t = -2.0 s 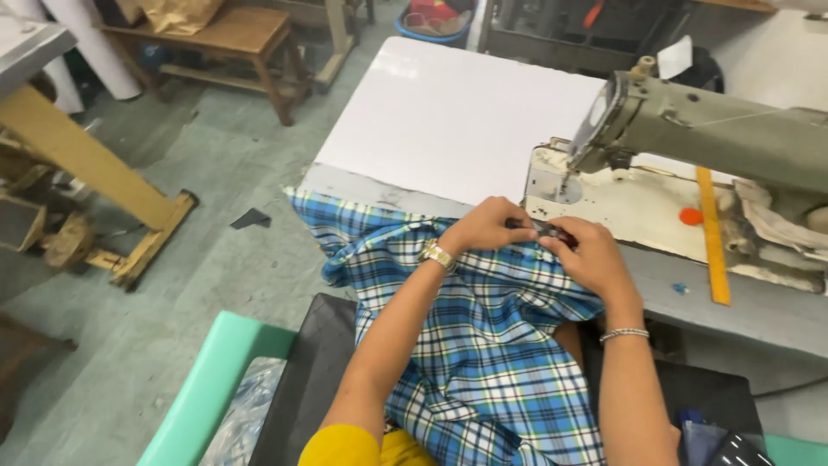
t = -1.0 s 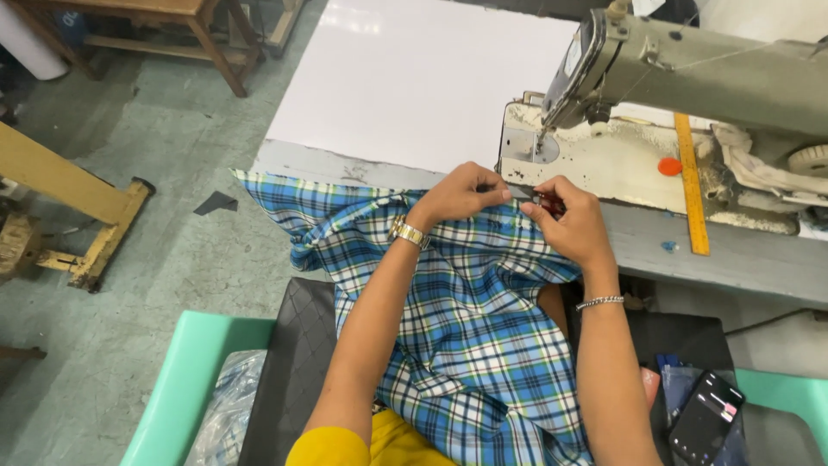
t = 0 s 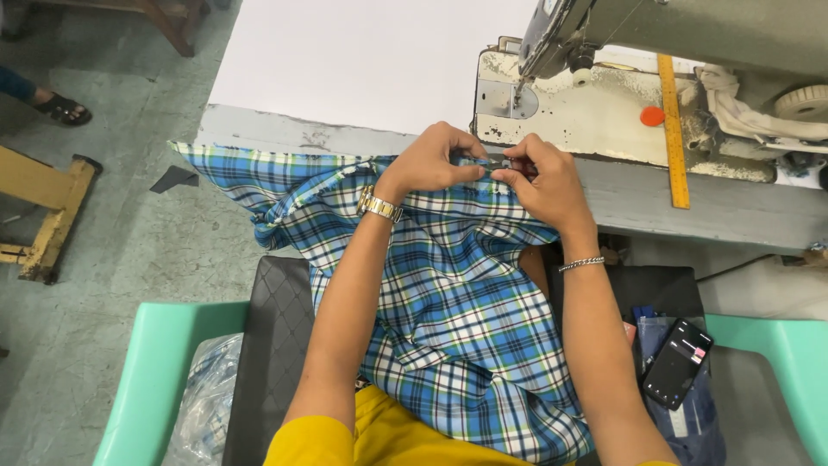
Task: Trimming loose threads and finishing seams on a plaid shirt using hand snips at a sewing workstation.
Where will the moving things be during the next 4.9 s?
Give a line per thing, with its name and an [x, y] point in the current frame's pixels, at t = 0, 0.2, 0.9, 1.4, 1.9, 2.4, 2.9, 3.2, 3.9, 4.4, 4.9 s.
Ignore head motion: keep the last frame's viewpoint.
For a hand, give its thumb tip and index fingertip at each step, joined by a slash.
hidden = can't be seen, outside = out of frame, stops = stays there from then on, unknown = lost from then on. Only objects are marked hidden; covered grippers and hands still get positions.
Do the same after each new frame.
thread snips with dark red handle: [510, 163] [509, 163] [504, 164] [502, 163] [509, 170] [510, 166] [545, 148] [543, 153] [576, 132] [522, 163] [514, 166]
right hand: [494, 172]/[509, 160] [495, 170]/[508, 161] [493, 171]/[507, 162] [492, 172]/[506, 162] [530, 185]/[545, 158] [513, 173]/[519, 149] [541, 144]/[534, 154] [547, 145]/[535, 157] [572, 132]/[554, 135] [498, 168]/[511, 154] [497, 173]/[515, 169]

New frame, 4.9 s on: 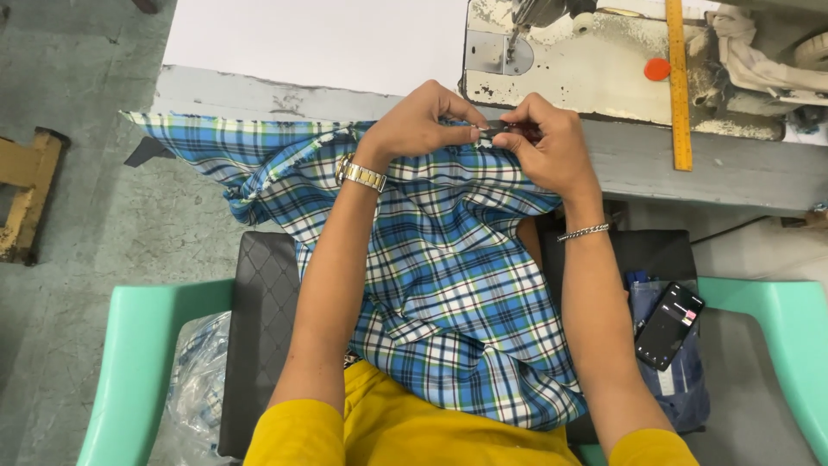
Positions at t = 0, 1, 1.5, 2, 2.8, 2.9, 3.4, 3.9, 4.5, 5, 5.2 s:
thread snips with dark red handle: [510, 128] [518, 118] [511, 125] [499, 129] [495, 133] [491, 134] [497, 133] [495, 135] [493, 132] [490, 137] [488, 139]
left hand: [485, 134]/[492, 136] [483, 133]/[467, 144] [475, 140]/[463, 146] [475, 139]/[476, 145] [484, 146]/[473, 147] [483, 150]/[475, 147] [473, 139]/[470, 139] [468, 147]/[473, 143] [469, 143]/[467, 147] [464, 140]/[468, 146] [462, 136]/[465, 143]
right hand: [491, 136]/[511, 132] [498, 121]/[511, 116] [492, 130]/[504, 123] [484, 136]/[507, 135] [479, 139]/[496, 133] [477, 141]/[492, 131] [482, 137]/[497, 133] [475, 143]/[491, 130] [476, 141]/[495, 134] stops

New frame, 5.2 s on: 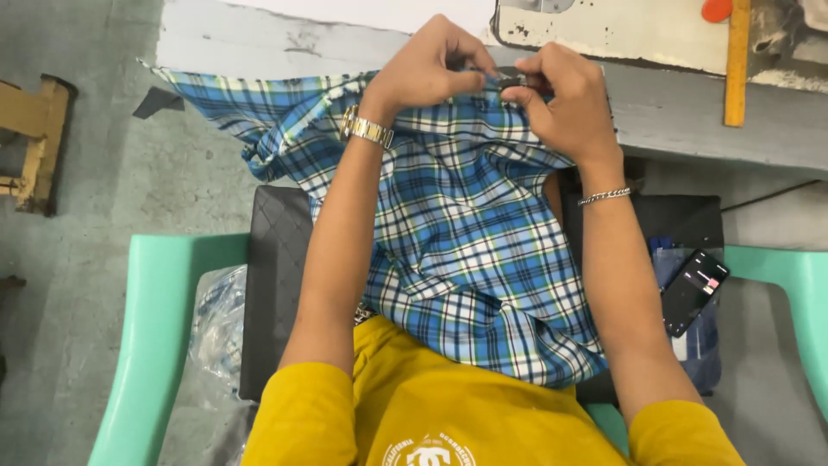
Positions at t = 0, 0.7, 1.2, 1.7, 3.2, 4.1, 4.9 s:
thread snips with dark red handle: [520, 79] [521, 73] [519, 74] [516, 79] [511, 77] [507, 79] [565, 90]
left hand: [493, 73]/[496, 82] [494, 77]/[500, 85] [503, 81]/[489, 86] [490, 81]/[492, 87] [484, 86]/[484, 83] [486, 89]/[489, 79] [520, 65]/[515, 65]
right hand: [502, 81]/[531, 77] [503, 83]/[528, 73] [507, 76]/[532, 82] [506, 86]/[527, 77] [499, 88]/[519, 79] [499, 92]/[513, 82] [531, 101]/[554, 89]

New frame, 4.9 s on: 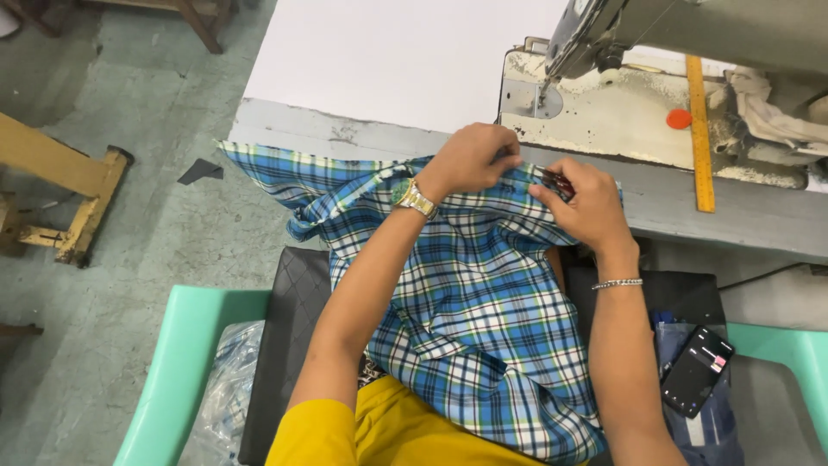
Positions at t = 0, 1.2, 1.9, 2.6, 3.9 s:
blue plaid shirt: [455, 287] [461, 274] [459, 280] [469, 277] [467, 274]
thread snips with dark red handle: [556, 183] [556, 157] [553, 173] [555, 156] [550, 168]
left hand: [518, 162]/[514, 162] [526, 169]/[523, 174] [525, 164]/[527, 173] [526, 162]/[535, 169] [528, 171]/[543, 170]
right hand: [528, 190]/[547, 181] [539, 158]/[551, 167] [532, 174]/[547, 169] [546, 159]/[556, 154] [536, 173]/[548, 164]

